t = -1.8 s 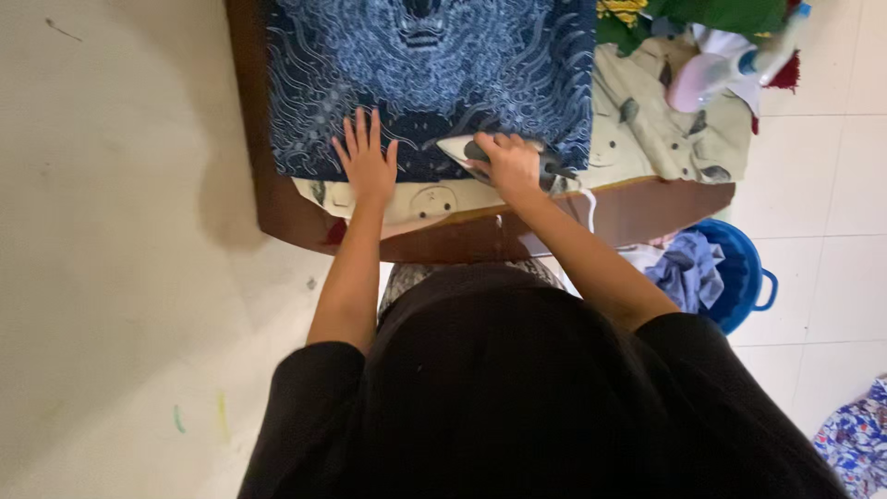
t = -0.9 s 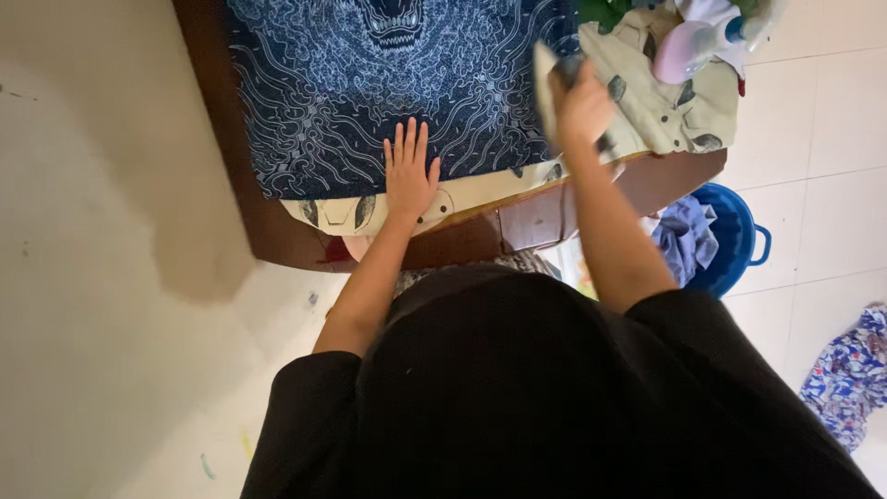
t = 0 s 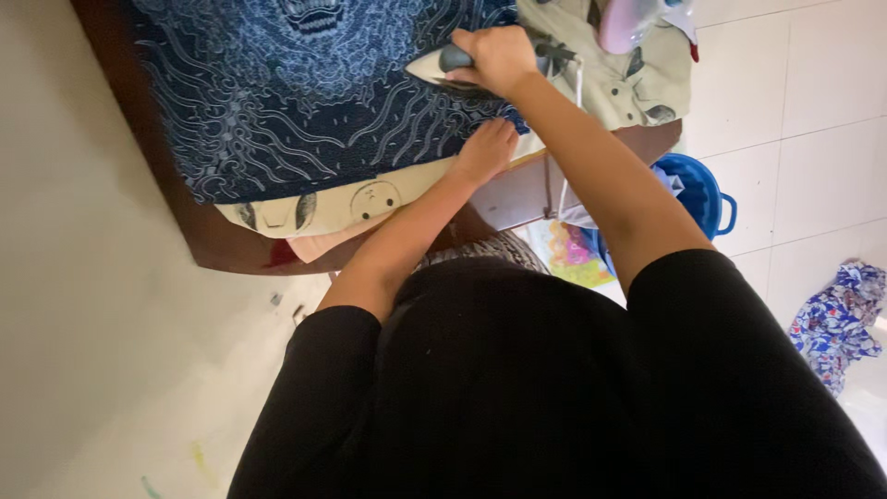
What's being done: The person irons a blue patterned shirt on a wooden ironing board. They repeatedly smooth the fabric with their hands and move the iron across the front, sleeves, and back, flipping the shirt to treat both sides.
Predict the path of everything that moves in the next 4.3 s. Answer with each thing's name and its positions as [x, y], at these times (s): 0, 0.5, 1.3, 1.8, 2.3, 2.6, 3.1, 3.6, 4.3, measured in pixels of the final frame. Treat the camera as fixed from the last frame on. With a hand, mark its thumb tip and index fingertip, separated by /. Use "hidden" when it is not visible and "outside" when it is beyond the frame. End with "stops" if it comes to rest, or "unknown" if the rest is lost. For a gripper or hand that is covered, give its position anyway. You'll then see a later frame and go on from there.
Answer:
grey and white clothes iron: [468, 65] [470, 69] [477, 87] [475, 53] outside outside [457, 32] [434, 109] [378, 38]
blue tiger-print shirt: [333, 86] [341, 94] [343, 58] [343, 58] [343, 58] [343, 58] [343, 58] [343, 58] [343, 36]
left hand: [509, 147]/[509, 139] [512, 138]/[513, 132] [514, 175]/[516, 164] [380, 129]/[365, 109] [360, 94]/[343, 77] [335, 54]/[310, 18] [342, 104]/[321, 77] [352, 148]/[351, 136] [190, 33]/[148, 26]
right hand: [448, 77]/[465, 48] [451, 82]/[463, 49] [457, 104]/[470, 70] [453, 66]/[473, 34] outside outside [461, 24]/outside [424, 107]/[445, 91] [362, 37]/[392, 15]

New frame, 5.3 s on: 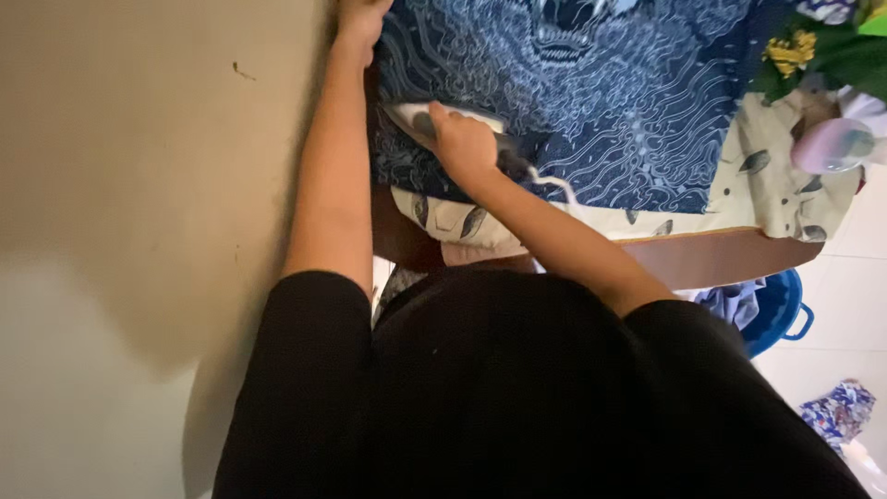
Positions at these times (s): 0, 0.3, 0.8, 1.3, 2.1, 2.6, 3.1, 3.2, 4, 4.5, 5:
grey and white clothes iron: [446, 134] [442, 167] [534, 172] [694, 167] [749, 182] [749, 182] [749, 182] [749, 182] [794, 151] [691, 68] [732, 153]
blue tiger-print shirt: [561, 97] [558, 96] [570, 103] [560, 105] [552, 77] [557, 82] [559, 155] [563, 161] [634, 139] stops
left hand: [390, 0]/outside outside/[389, 9] [408, 115]/[394, 120] [424, 125]/[408, 124] [414, 126]/[405, 118] [393, 113]/[383, 107] [388, 214]/[382, 211] [397, 235]/[390, 233] [598, 185]/[568, 133] [597, 206]/[545, 144] [597, 212]/[544, 152]
right hand: [441, 128]/[435, 107] [431, 167]/[419, 153] [512, 178]/[531, 171] [680, 148]/[721, 151] [687, 90]/[728, 74] [704, 81]/[718, 70] [681, 213]/[703, 204] [675, 236]/[702, 225] [770, 151]/[805, 140] [651, 52]/[689, 17] [687, 133]/[711, 125]

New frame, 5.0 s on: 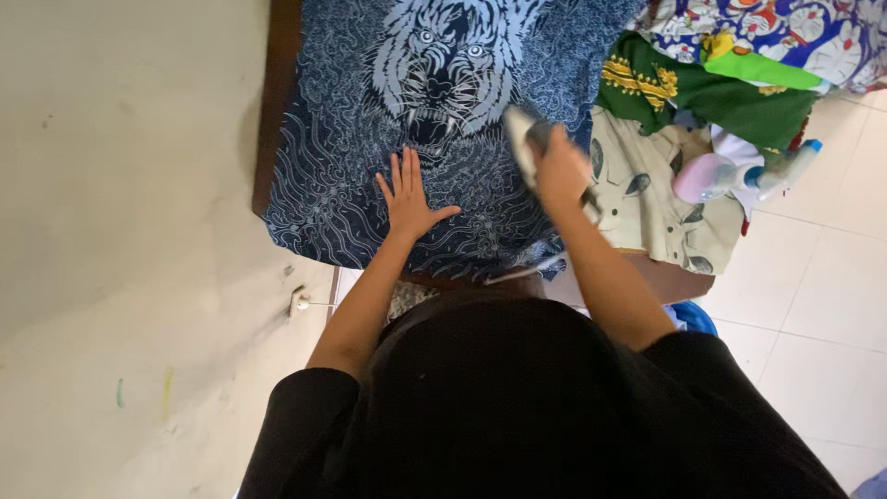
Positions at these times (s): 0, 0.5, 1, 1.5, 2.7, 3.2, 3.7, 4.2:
grey and white clothes iron: [541, 155] [611, 172] [622, 198] [622, 198] [622, 198] [670, 253] [432, 114] [403, 6]
blue tiger-print shirt: [441, 125] [441, 125] [441, 125] [433, 139] [464, 154] [487, 149] [482, 125] [472, 100]
left hand: [462, 212]/[411, 152] [500, 225]/[493, 199] [501, 252]/[491, 225] [427, 182]/[412, 164] [426, 185]/[424, 179] [351, 131]/[329, 126] [337, 123]/[333, 123] [327, 132]/[328, 132]
right hand: [534, 143]/[555, 137] [592, 154]/[631, 148] [613, 162]/[657, 159] [571, 102]/[604, 81] [631, 171]/[646, 163] [691, 225]/[726, 225] [421, 125]/[430, 101] outside

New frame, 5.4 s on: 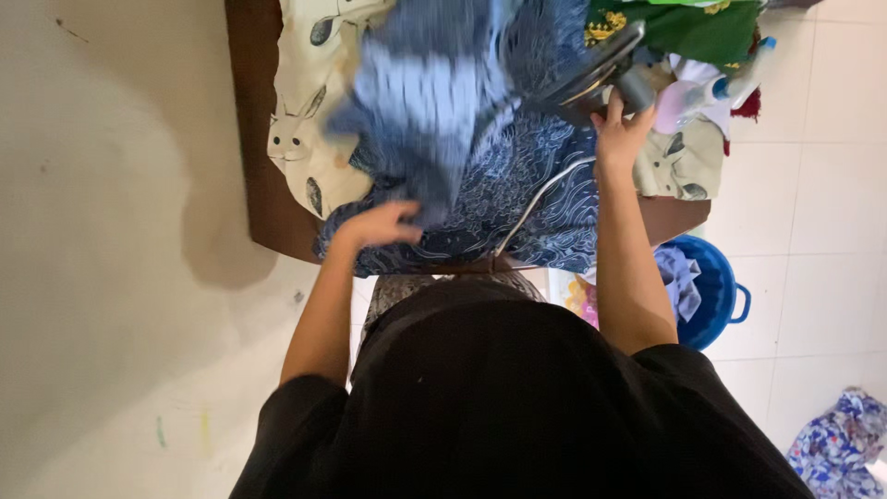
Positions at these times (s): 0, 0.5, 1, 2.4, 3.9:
grey and white clothes iron: [599, 76] [612, 52] [631, 50] [610, 242] [610, 242]
blue tiger-print shirt: [468, 139] [482, 140] [487, 131] [460, 230] [447, 244]
left hand: [419, 238]/[418, 205] [442, 99]/[387, 75] [435, 81]/[427, 66] [463, 262]/[409, 209] [429, 241]/[367, 237]
right hand: [614, 95]/[634, 85] [616, 64]/[632, 60] [627, 70]/[643, 63] [478, 228]/[465, 219] [586, 218]/[622, 212]

